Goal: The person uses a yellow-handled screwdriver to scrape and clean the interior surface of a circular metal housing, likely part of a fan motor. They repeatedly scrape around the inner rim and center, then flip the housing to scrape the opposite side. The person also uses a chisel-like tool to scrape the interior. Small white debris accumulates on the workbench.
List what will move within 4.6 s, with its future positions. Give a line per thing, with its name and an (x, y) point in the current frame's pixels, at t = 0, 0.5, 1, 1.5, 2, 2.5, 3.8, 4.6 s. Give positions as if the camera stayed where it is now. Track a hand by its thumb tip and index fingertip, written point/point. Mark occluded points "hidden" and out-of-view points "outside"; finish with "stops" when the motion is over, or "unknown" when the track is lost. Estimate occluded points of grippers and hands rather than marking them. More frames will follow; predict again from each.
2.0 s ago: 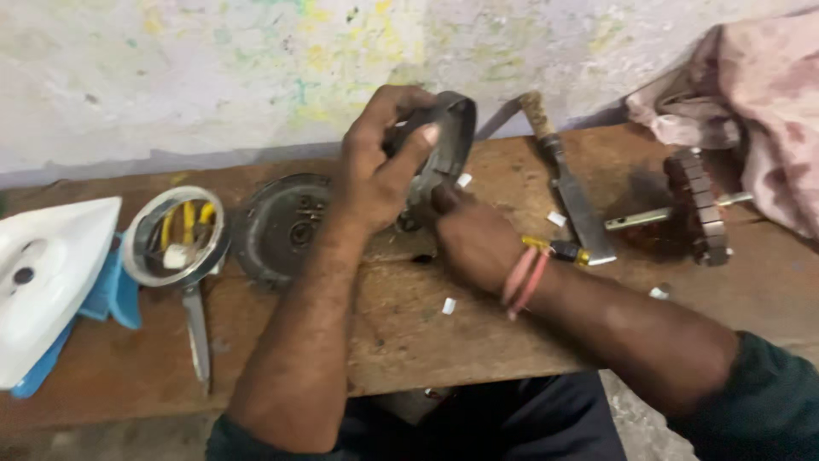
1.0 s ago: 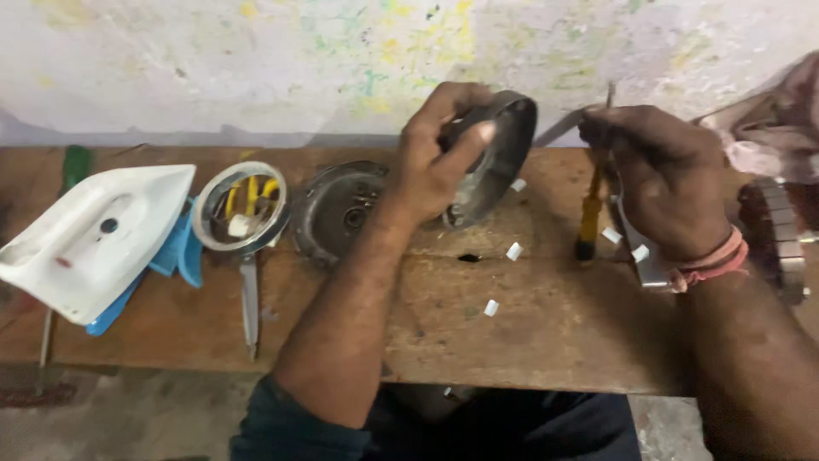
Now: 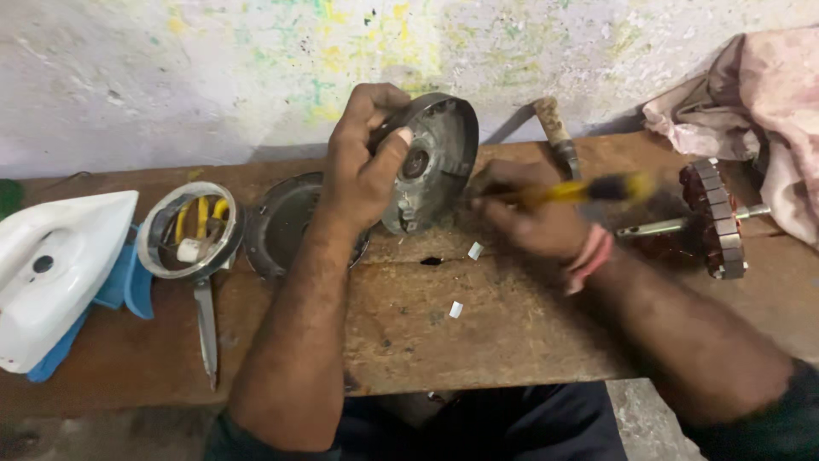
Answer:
round dark metal motor housing: (427, 161) (443, 166) (444, 166) (441, 169) (444, 166) (433, 161) (423, 176) (414, 174)
yellow-handled screwdriver: (553, 193) (518, 188) (504, 193) (525, 172) (509, 192) (496, 218) (510, 234) (480, 211)
left hand: (407, 134)/(405, 96) (439, 144)/(447, 104) (441, 144)/(449, 105) (446, 152)/(453, 113) (444, 153)/(451, 112) (424, 132)/(425, 96) (376, 129)/(385, 105) (376, 124)/(385, 102)
right hand: (484, 204)/(475, 200) (467, 213)/(459, 208) (468, 200)/(464, 198) (466, 199)/(452, 192) (466, 215)/(457, 207) (459, 214)/(449, 203) (462, 245)/(445, 234) (445, 221)/(440, 209)

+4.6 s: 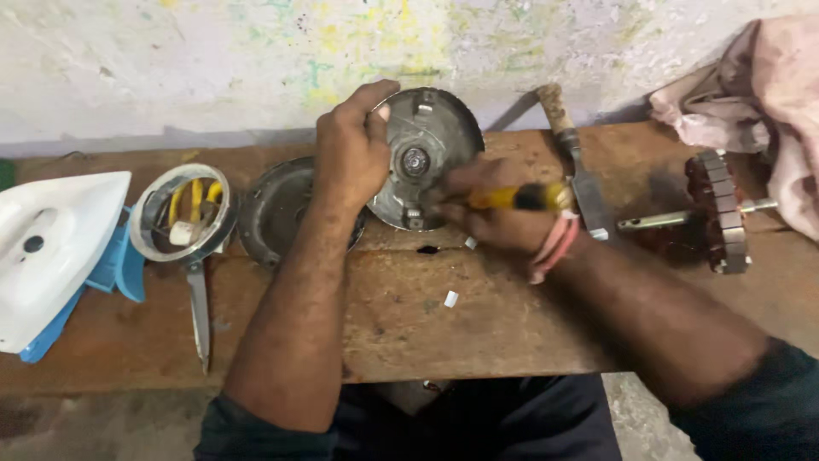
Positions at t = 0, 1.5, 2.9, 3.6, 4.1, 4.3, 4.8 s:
round dark metal motor housing: (422, 160) (428, 159) (439, 150) (436, 151) (438, 149) (436, 152) (451, 148)
yellow-handled screwdriver: (490, 199) (515, 201) (527, 201) (500, 188) (536, 161) (579, 148) (535, 156)
left hand: (385, 108)/(395, 85) (389, 106)/(399, 80) (394, 111)/(400, 80) (389, 118)/(400, 78) (389, 117)/(401, 76) (400, 109)/(410, 74) (453, 127)/(447, 82)
right hand: (453, 209)/(448, 197) (455, 220)/(447, 217) (496, 159)/(493, 153) (454, 200)/(450, 189) (494, 180)/(487, 186) (507, 175)/(498, 164) (471, 192)/(466, 185)

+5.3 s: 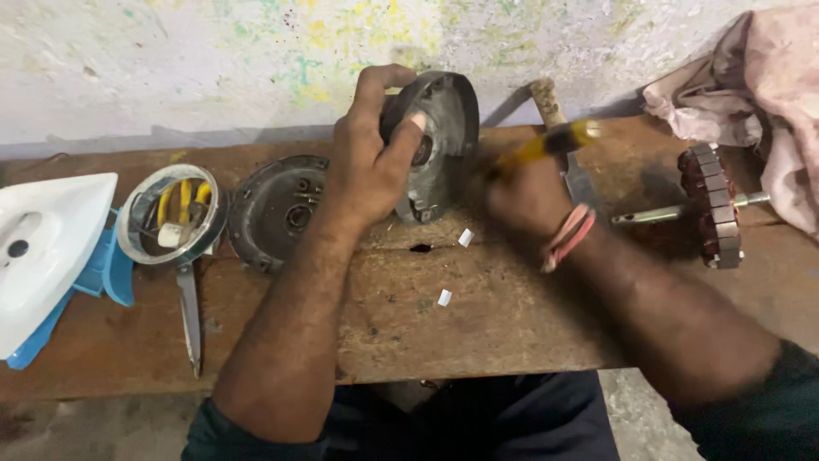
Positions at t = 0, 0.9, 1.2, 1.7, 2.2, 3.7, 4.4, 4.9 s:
round dark metal motor housing: (431, 146) (438, 149) (443, 148) (444, 146) (427, 169) (437, 132) (469, 136) (453, 137)
yellow-handled screwdriver: (525, 152) (535, 138) (531, 138) (512, 135) (644, 122) (526, 179) (526, 172) (601, 93)
left hand: (414, 118)/(407, 75) (431, 127)/(421, 84) (436, 127)/(428, 87) (442, 129)/(429, 93) (404, 140)/(403, 106) (410, 134)/(400, 84) (467, 135)/(465, 80) (442, 120)/(437, 79)
right hand: (470, 178)/(460, 175) (471, 181)/(467, 175) (465, 184)/(462, 177) (464, 187)/(461, 171) (518, 153)/(519, 153) (474, 198)/(467, 191) (460, 199)/(452, 190) (518, 138)/(514, 140)

